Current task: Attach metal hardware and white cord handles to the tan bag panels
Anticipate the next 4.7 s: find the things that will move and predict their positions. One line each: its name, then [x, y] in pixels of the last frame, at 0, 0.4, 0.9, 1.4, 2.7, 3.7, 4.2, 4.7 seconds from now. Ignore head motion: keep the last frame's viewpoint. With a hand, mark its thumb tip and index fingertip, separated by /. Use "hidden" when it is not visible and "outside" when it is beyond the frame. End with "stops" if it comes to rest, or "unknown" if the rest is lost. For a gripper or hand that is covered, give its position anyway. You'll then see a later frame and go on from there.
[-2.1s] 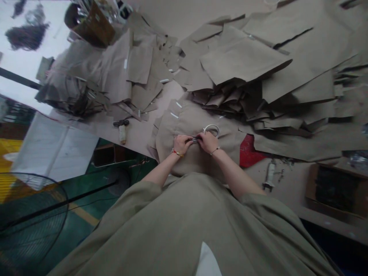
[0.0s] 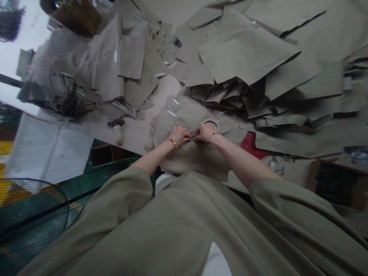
white tape roll: [210, 127] [209, 124] hidden hidden [234, 134] hidden hidden outside
tan bag panel: [197, 136] [197, 136] [197, 136] [197, 136] [198, 137] [276, 18] [275, 30] [275, 30]
small metal plate: [193, 137] [194, 135] [194, 141] [194, 141] [194, 141] outside [286, 14] [286, 14]
left hand: [191, 139]/[191, 138] [190, 139]/[188, 133] [201, 152]/[202, 148] [200, 163]/[202, 155] [196, 143]/[184, 135] [178, 126]/[175, 118] [197, 135]/[193, 132] [201, 143]/[193, 136]
right hand: [194, 140]/[199, 137] [193, 137]/[200, 132] [201, 159]/[203, 139] [202, 163]/[201, 161] [214, 133]/[218, 129] outside unknown

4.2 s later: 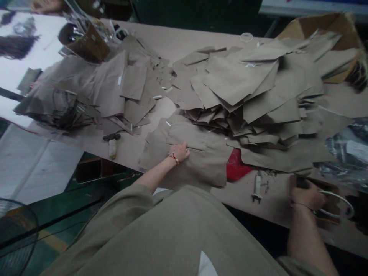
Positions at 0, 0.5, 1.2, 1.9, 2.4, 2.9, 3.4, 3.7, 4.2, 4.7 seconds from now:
white tape roll: hidden [354, 221] [200, 155] [200, 145] [201, 144] [202, 145] [201, 143] [201, 142] hidden hidden
small metal plate: hidden hidden [189, 156] [186, 149] [186, 150] [186, 150] [186, 148] [186, 148] [237, 79] [237, 79]
left hand: [189, 151]/[185, 148] [193, 158]/[185, 151] [186, 161]/[188, 159] [183, 153]/[184, 151] [185, 152]/[185, 150] [184, 153]/[185, 152] [183, 151]/[183, 149] [183, 150]/[182, 145] [195, 166]/[196, 165] [192, 172]/[193, 173]

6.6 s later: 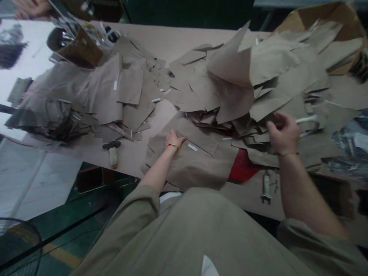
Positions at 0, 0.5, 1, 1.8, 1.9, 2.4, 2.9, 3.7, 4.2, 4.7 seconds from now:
white tape roll: [306, 121] hidden hidden [210, 158] [209, 153] [209, 153] [210, 153] [212, 153] [211, 151] [209, 149]
tan bag panel: [231, 73] [231, 94] stops
tan bag panel: [193, 152] [190, 160] [195, 158] stops
small metal plate: hidden hidden hidden [197, 163] [195, 161] [194, 160] [195, 161] [197, 160] [195, 158] [195, 155]
left hand: [185, 138]/[175, 132] [173, 156]/[167, 152] [198, 163]/[194, 160] [193, 166]/[194, 163] [192, 164]/[192, 160] [192, 163]/[192, 160] [193, 163]/[193, 160] [194, 163]/[194, 160] [192, 160]/[192, 159] [193, 159]/[190, 153]

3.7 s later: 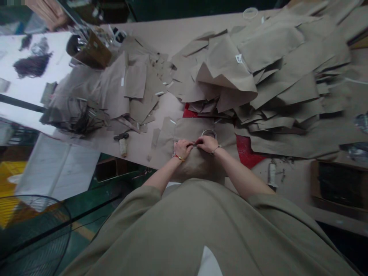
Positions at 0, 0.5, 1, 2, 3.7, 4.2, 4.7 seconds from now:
white tape roll: [209, 136] [208, 135] [207, 133] hidden hidden [358, 183] [307, 169]
tan bag panel: [197, 146] [197, 146] [197, 146] [197, 146] hidden [222, 81] [222, 81]
tan bag panel: hidden hidden hidden hidden [186, 147] [186, 136] [192, 145]
small metal plate: [194, 143] [192, 143] [193, 139] [190, 143] hidden hidden [229, 64]
left hand: [192, 146]/[192, 144] [190, 145]/[191, 144] [191, 144]/[188, 138] [192, 153]/[194, 152] [162, 144]/[161, 140] [180, 133]/[183, 132] [192, 149]/[186, 146]
right hand: [197, 145]/[195, 143] [194, 144]/[196, 142] [193, 141]/[196, 140] [194, 153]/[194, 154] unknown

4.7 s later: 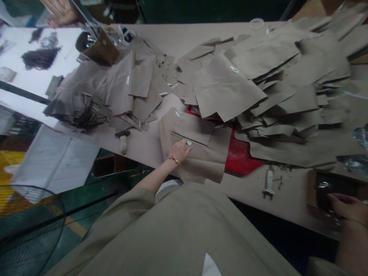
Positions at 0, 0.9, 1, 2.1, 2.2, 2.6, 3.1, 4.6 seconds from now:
white tape roll: [305, 177] [229, 150] [242, 156] [343, 197] [355, 202] [213, 139] stops
small metal plate: hidden [214, 152] [203, 148] hidden hidden [196, 142] stops
left hand: [192, 149]/[187, 146] [211, 161]/[208, 154] [203, 154]/[202, 150] [200, 151]/[199, 151] [199, 151]/[198, 150] [192, 144]/[192, 142] stops
right hand: [328, 195]/[334, 197] [222, 152]/[224, 153] [203, 148]/[204, 148] [332, 193]/[353, 194] [308, 179]/[324, 177] [201, 144]/[200, 139] [197, 143]/[196, 142] [196, 144]/[198, 143]

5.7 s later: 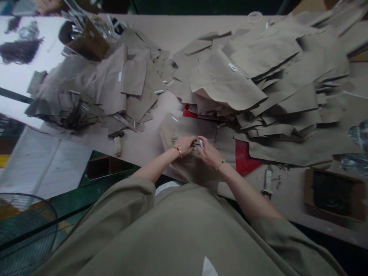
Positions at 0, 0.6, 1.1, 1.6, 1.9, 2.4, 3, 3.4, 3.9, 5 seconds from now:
white tape roll: [200, 143] hidden hidden [360, 215] stops
tan bag panel: [197, 146] [197, 146] [197, 146] [202, 151] [201, 152] [153, 124] [194, 128] [194, 128] [194, 128] hidden
tan bag panel: hidden hidden hidden hidden hidden [170, 153] [25, 55] [164, 156] [197, 169] [182, 144]
left hand: [194, 149]/[196, 140] [199, 164]/[200, 158] [190, 149]/[193, 148] [197, 150]/[189, 143] [181, 154]/[178, 144] [135, 128]/[127, 107] [21, 85]/[55, 84] [159, 189]/[167, 185] [166, 145]/[159, 141] [157, 129]/[152, 129]
right hand: [197, 148]/[198, 139] [201, 165]/[200, 166] [286, 172]/[295, 169] [310, 175]/[341, 167] [240, 112]/[233, 105] [162, 168]/[151, 163] unknown

